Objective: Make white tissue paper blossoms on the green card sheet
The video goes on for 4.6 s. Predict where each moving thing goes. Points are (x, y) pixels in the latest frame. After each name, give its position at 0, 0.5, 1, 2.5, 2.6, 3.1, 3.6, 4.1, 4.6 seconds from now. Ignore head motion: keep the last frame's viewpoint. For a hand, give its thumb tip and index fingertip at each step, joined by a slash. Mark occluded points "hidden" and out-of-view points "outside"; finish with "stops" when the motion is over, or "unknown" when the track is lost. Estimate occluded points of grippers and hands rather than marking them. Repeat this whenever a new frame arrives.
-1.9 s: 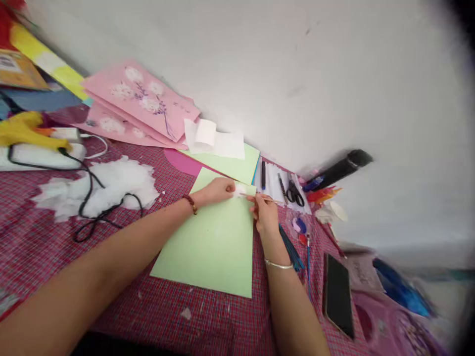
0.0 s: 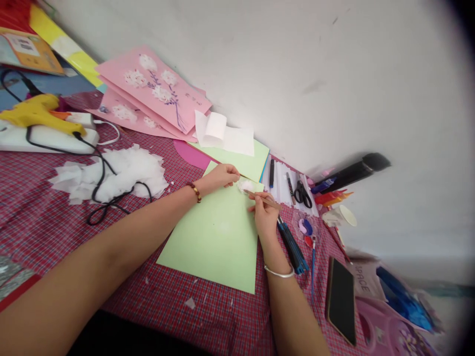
thin wooden stick: (261, 197) (268, 200) (276, 202) (274, 201) (272, 201) (272, 200) (274, 200) (274, 201) (271, 199)
left hand: (237, 179)/(238, 178) (225, 218)/(234, 218) (219, 219)/(221, 220) (242, 192)/(241, 193) (240, 189)/(239, 191) (241, 181)/(236, 189) (233, 190)/(231, 192) (233, 182)/(230, 180) (229, 181)/(228, 179)
right hand: (258, 195)/(256, 197) (271, 194)/(269, 198) (270, 196)/(268, 198) (271, 195)/(268, 197) (269, 196)/(267, 197) (269, 194)/(265, 197) (270, 194)/(267, 197) (268, 195)/(265, 198) (264, 193)/(261, 197)

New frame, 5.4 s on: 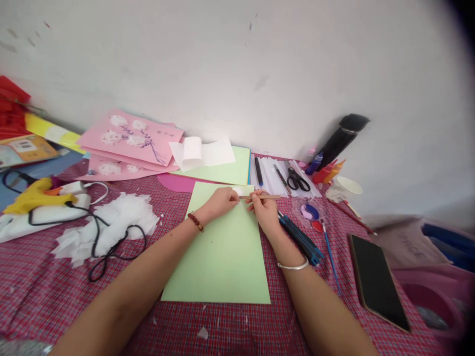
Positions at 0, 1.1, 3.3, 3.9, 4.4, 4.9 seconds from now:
left hand: (235, 201)/(237, 205) (228, 191)/(227, 191) (93, 223)/(89, 232) (218, 190)/(216, 193) (227, 201)/(227, 204) (228, 197)/(229, 202)

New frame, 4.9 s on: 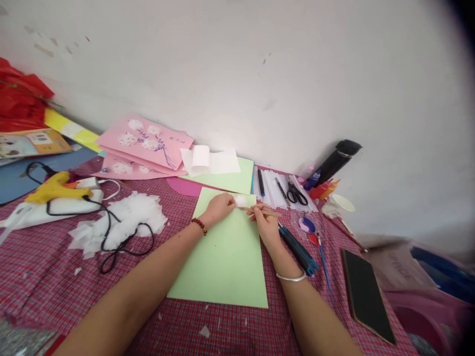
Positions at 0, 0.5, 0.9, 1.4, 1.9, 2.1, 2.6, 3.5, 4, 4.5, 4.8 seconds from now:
thin wooden stick: (260, 212) (245, 211) (268, 212) (268, 212) (267, 212) (266, 212) (266, 212) (261, 200) (249, 205) (243, 207) (246, 207)
white tissue paper piece: hidden hidden hidden hidden hidden hidden (132, 195) (213, 202) (229, 211) (215, 202) (230, 211)
left hand: (232, 204)/(232, 209) (228, 193)/(226, 200) (235, 175)/(238, 182) (104, 201)/(111, 204) (106, 193)/(108, 196) (106, 197)/(113, 196) (131, 195)/(130, 196) (213, 194)/(216, 198) (225, 211)/(224, 205) (217, 208)/(220, 190) (229, 220)/(236, 202)
right hand: (255, 207)/(253, 210) (244, 218)/(244, 217) (261, 207)/(260, 210) (257, 209)/(257, 211) (258, 209)/(256, 211) (257, 209)/(256, 211) (256, 208)/(255, 211) (254, 204)/(247, 207) (235, 215)/(239, 216) (233, 225)/(233, 226) (230, 218)/(235, 219)

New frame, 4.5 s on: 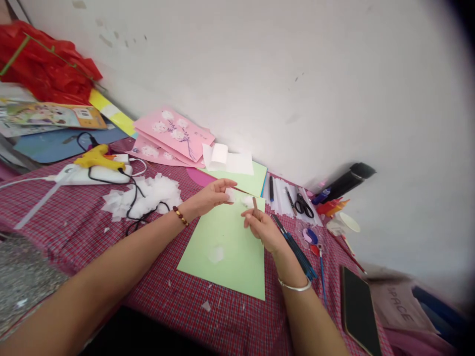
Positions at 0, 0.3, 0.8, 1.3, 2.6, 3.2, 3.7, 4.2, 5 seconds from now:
thin wooden stick: (255, 205) (258, 205) (261, 205) (259, 205) (246, 217) (259, 208) (255, 211) (282, 210) (274, 211)
white tissue paper piece: (231, 195) (242, 206) (242, 209) (243, 211) (237, 212) (241, 213) (241, 214) (249, 193) (249, 202)
left hand: (232, 200)/(237, 186) (241, 213)/(249, 198) (239, 211)/(236, 210) (242, 210)/(240, 209) (239, 202)/(239, 215) (240, 210)/(239, 220) (241, 215)/(240, 217) (250, 190)/(247, 192) (246, 205)/(244, 206)
right hand: (244, 218)/(242, 220) (242, 211)/(245, 214) (245, 213)/(249, 215) (245, 213)/(247, 215) (245, 219)/(237, 213) (241, 213)/(244, 217) (242, 215)/(244, 218) (282, 202)/(272, 208) (268, 205)/(265, 208)

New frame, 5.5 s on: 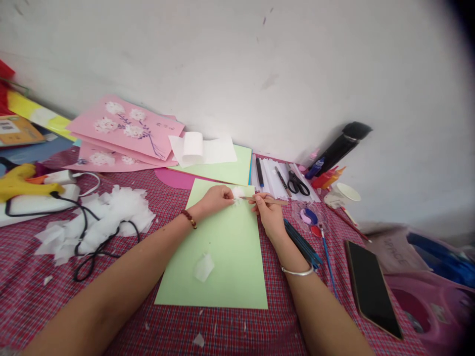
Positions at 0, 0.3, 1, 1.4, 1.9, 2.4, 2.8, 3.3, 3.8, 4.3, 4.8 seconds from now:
thin wooden stick: (264, 200) (265, 202) (267, 201) (262, 203) (264, 202) (267, 203) (260, 203) (242, 210) (249, 213) (254, 208) (273, 206)
white tissue paper piece: (236, 199) (235, 205) (233, 201) (234, 201) (236, 202) (237, 198) (237, 196) (228, 191) (236, 197) (232, 194) (240, 197)
left hand: (232, 201)/(231, 203) (230, 207)/(229, 206) (227, 204)/(225, 205) (228, 204)/(226, 205) (231, 203)/(231, 204) (231, 198)/(229, 201) (230, 198)/(230, 201) (221, 193)/(226, 190) (227, 197)/(232, 199) (221, 195)/(230, 194) (241, 205)/(240, 196)
right hand: (257, 195)/(255, 199) (258, 196)/(257, 203) (260, 195)/(258, 201) (251, 198)/(250, 203) (256, 196)/(253, 200) (259, 196)/(255, 201) (251, 200)/(249, 204) (241, 215)/(235, 214) (246, 212)/(241, 210) (250, 206)/(246, 209) (265, 197)/(260, 204)

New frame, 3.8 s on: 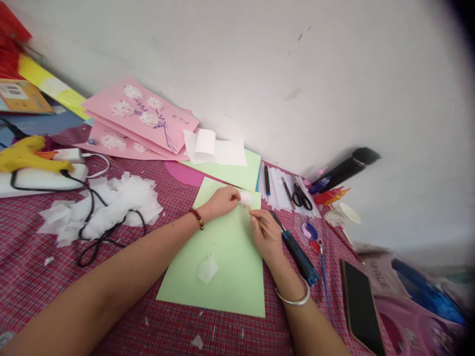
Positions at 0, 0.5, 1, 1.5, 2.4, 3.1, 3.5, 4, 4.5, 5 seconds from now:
thin wooden stick: (256, 220) (262, 215) (281, 216) (282, 214) (280, 213) (278, 211) (269, 225) (272, 218) (272, 215) (279, 212)
white tissue paper piece: (243, 201) (240, 197) (248, 202) (240, 194) (239, 199) (237, 196) (257, 205) (260, 210) (254, 210) (235, 188)
left hand: (234, 200)/(239, 202) (228, 197)/(238, 197) (248, 210)/(248, 201) (239, 190)/(235, 194) (231, 202)/(240, 198) (238, 196)/(237, 197) (258, 207)/(253, 211) (258, 208)/(257, 202) (253, 210)/(252, 208) (234, 183)/(230, 187)
right hand: (254, 218)/(249, 215) (259, 213)/(253, 214) (274, 206)/(267, 211) (273, 205)/(267, 211) (272, 204)/(265, 210) (271, 203)/(264, 206) (259, 211)/(260, 208) (265, 209)/(263, 209) (264, 208)/(262, 208) (272, 202)/(261, 211)

